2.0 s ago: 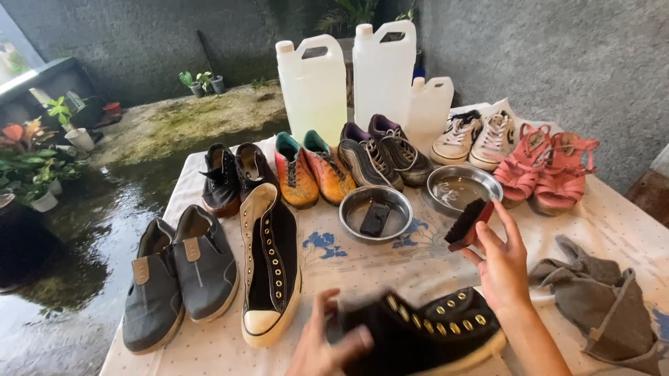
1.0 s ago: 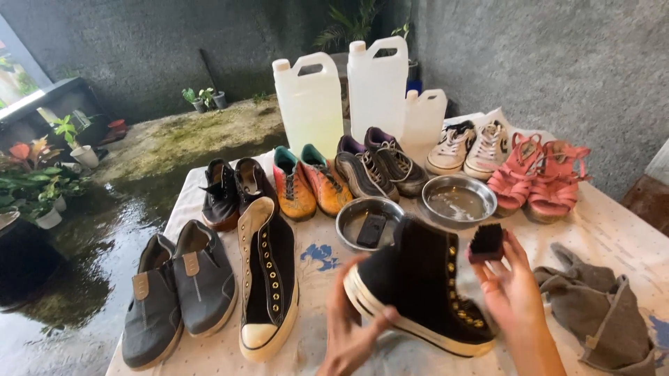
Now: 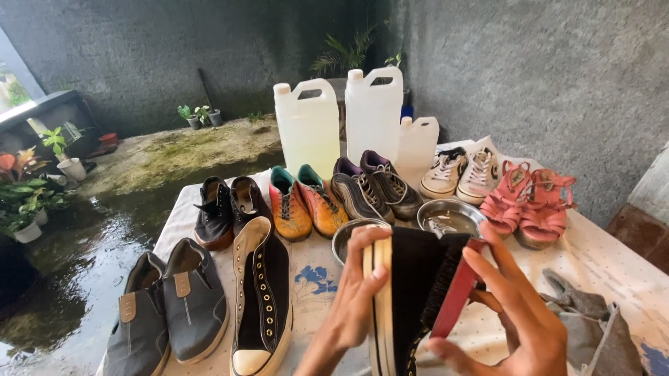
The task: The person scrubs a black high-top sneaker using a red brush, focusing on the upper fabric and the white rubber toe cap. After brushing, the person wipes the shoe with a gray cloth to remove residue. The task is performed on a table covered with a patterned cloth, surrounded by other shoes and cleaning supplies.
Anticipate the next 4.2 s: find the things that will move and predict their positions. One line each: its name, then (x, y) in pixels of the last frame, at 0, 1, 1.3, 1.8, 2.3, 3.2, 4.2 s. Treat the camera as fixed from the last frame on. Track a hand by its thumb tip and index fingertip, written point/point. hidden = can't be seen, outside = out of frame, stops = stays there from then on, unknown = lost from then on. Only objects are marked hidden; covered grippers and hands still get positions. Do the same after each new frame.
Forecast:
black high-top sneaker: (406, 292) (417, 322) (428, 320) (429, 329) (427, 328) (404, 308) (395, 305)
red brush with black bristles: (450, 287) (463, 317) (477, 302) (476, 322) (473, 325) (444, 296) (429, 307)
left hand: (380, 268)/(389, 240) (415, 296)/(423, 251) (422, 303)/(422, 244) (425, 298)/(430, 248) (421, 300)/(423, 251) (390, 280)/(395, 240) (373, 274)/(383, 236)
right hand: (424, 339)/(469, 251) outside/(438, 284) (470, 368)/(451, 265) outside/(443, 276) outside/(446, 281) (423, 345)/(452, 267) (425, 339)/(419, 312)

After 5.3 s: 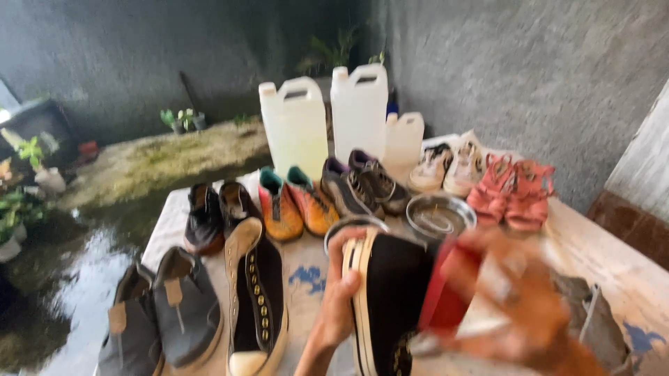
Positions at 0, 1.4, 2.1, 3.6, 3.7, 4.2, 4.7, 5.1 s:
black high-top sneaker: (389, 298) (406, 328) (394, 336) (427, 337) (453, 344) (492, 339) (416, 357) (399, 352)
red brush with black bristles: (444, 287) (475, 346) outside (499, 370) (532, 373) (584, 345) outside outside
left hand: (356, 272)/(364, 239) (376, 374)/(360, 301) (356, 323)/(360, 318) (415, 294)/(414, 309) (447, 296)/(445, 311) (472, 355)/(469, 338) outside/(379, 330) outside/(367, 334)
right hand: (425, 340)/(441, 286) outside/(488, 313) (452, 351)/(450, 332) outside/(527, 358) outside/(567, 368) outside/(613, 327) outside outside

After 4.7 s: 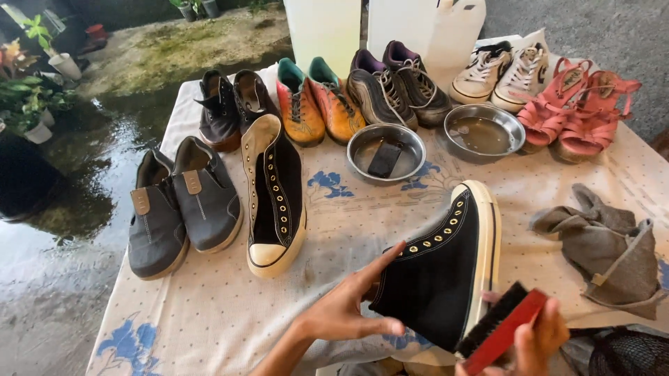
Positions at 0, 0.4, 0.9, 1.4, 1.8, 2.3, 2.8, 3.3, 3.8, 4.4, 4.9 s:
black high-top sneaker: (444, 272) (426, 265) (421, 251) (435, 248) (447, 247) (446, 240) (447, 244) (444, 245) (445, 255) (426, 259) (422, 265)
red brush with black bristles: (502, 329) (450, 319) (396, 296) (396, 289) (403, 297) (394, 294) (388, 290) (406, 287) (413, 291) (419, 302) (429, 291)
left hand: (403, 327)/(404, 242) (370, 337)/(390, 244) (316, 264)/(390, 250) (316, 254)/(402, 250) (329, 246)/(411, 255) (331, 238)/(404, 237) (327, 233)/(401, 238) (328, 230)/(401, 239) (364, 241)/(411, 263) (343, 243)/(410, 248) (339, 240)/(412, 253)
right hand: (459, 370)/(485, 366) (418, 349)/(456, 303) (373, 325)/(381, 276) (372, 316)/(387, 263) (393, 339)/(400, 251) (387, 325)/(389, 257) (375, 314)/(380, 254) (394, 315)/(400, 254) (396, 324)/(409, 262) (399, 334)/(414, 265) (413, 332)/(423, 256)

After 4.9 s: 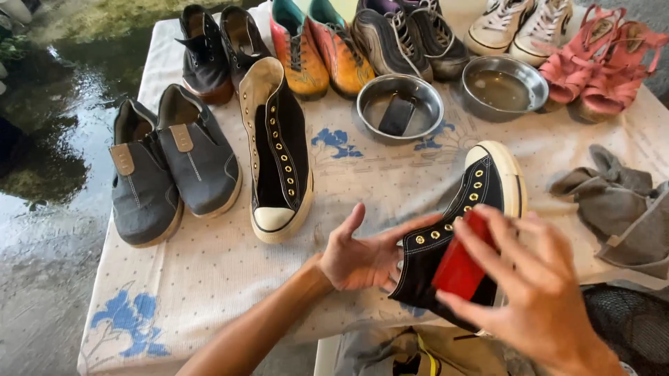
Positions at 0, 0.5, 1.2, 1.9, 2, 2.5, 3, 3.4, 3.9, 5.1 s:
black high-top sneaker: (455, 230) (461, 237) (463, 236) (465, 231) (458, 234) (471, 218) (470, 216) (473, 230) (475, 229) (456, 231)
red brush with black bristles: (463, 258) (489, 260) (485, 298) (455, 297) (468, 261) (428, 268) (424, 261) (414, 300) (425, 295) (438, 256)
left hand: (361, 204)/(440, 217) (354, 200)/(438, 213) (351, 194)/(440, 214) (356, 199)/(441, 218) (356, 201)/(440, 218) (355, 203)/(432, 238) (354, 197)/(438, 244) (356, 199)/(431, 265) (358, 196)/(443, 246) (343, 192)/(430, 251)
right hand: (440, 299)/(462, 221) (456, 284)/(486, 226) (475, 323)/(465, 308) (430, 334)/(439, 266) (443, 291)/(461, 228) (415, 303)/(418, 240) (410, 299)/(419, 215) (411, 345)/(392, 257) (409, 331)/(415, 254) (407, 285)/(452, 214)

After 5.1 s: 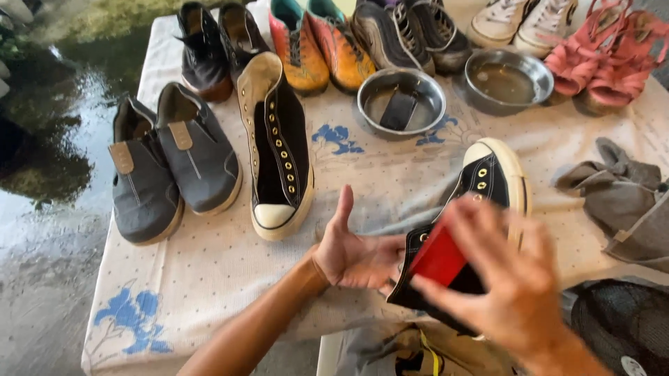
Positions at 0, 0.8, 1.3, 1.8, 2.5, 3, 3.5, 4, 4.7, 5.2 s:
black high-top sneaker: (460, 225) (458, 240) (462, 241) (459, 246) (457, 249) (486, 219) (493, 231) (494, 236) (481, 265) (495, 238)
red brush with black bristles: (441, 251) (489, 247) (493, 304) (497, 272) (476, 268) (440, 269) (427, 275) (471, 247) (483, 236) (464, 256)
left hand: (344, 186)/(433, 245) (346, 186)/(438, 238) (387, 187)/(473, 226) (367, 189)/(468, 225) (361, 189)/(461, 220) (361, 190)/(463, 210) (372, 188)/(473, 195) (372, 211)/(473, 224) (364, 206)/(465, 200) (364, 206)/(464, 200)
right hand: (410, 280)/(455, 207) (460, 292)/(492, 202) (468, 348)/(486, 257) (481, 322)/(488, 222) (460, 310)/(470, 220) (420, 302)/(440, 231) (397, 306)/(434, 229) (427, 267)/(473, 208) (435, 254)/(493, 207) (412, 273)/(472, 222)

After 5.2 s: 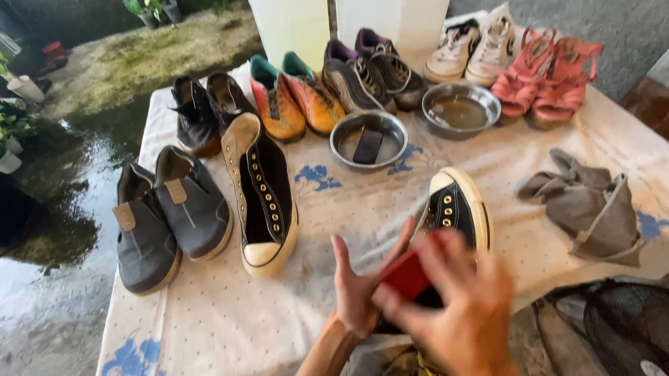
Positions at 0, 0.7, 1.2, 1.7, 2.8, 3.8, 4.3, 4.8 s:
black high-top sneaker: (441, 251) (442, 254) (437, 258) (430, 255) (418, 257) (417, 259) (422, 261) (423, 254)
red brush with black bristles: (416, 269) (405, 308) (424, 319) (415, 313) (406, 295) (436, 259) (450, 276) (429, 297)
left hand: (328, 235)/(415, 221) (325, 233)/(417, 213) (319, 222)/(410, 207) (315, 212)/(405, 200) (315, 220)/(393, 218) (307, 218)/(391, 209) stops
right hand: (376, 290)/(418, 239) (375, 329)/(398, 276) (394, 344)/(418, 284) (391, 341)/(408, 280) (377, 334)/(395, 266) (411, 293)/(433, 230) (427, 314)/(441, 244) (404, 328)/(410, 271)

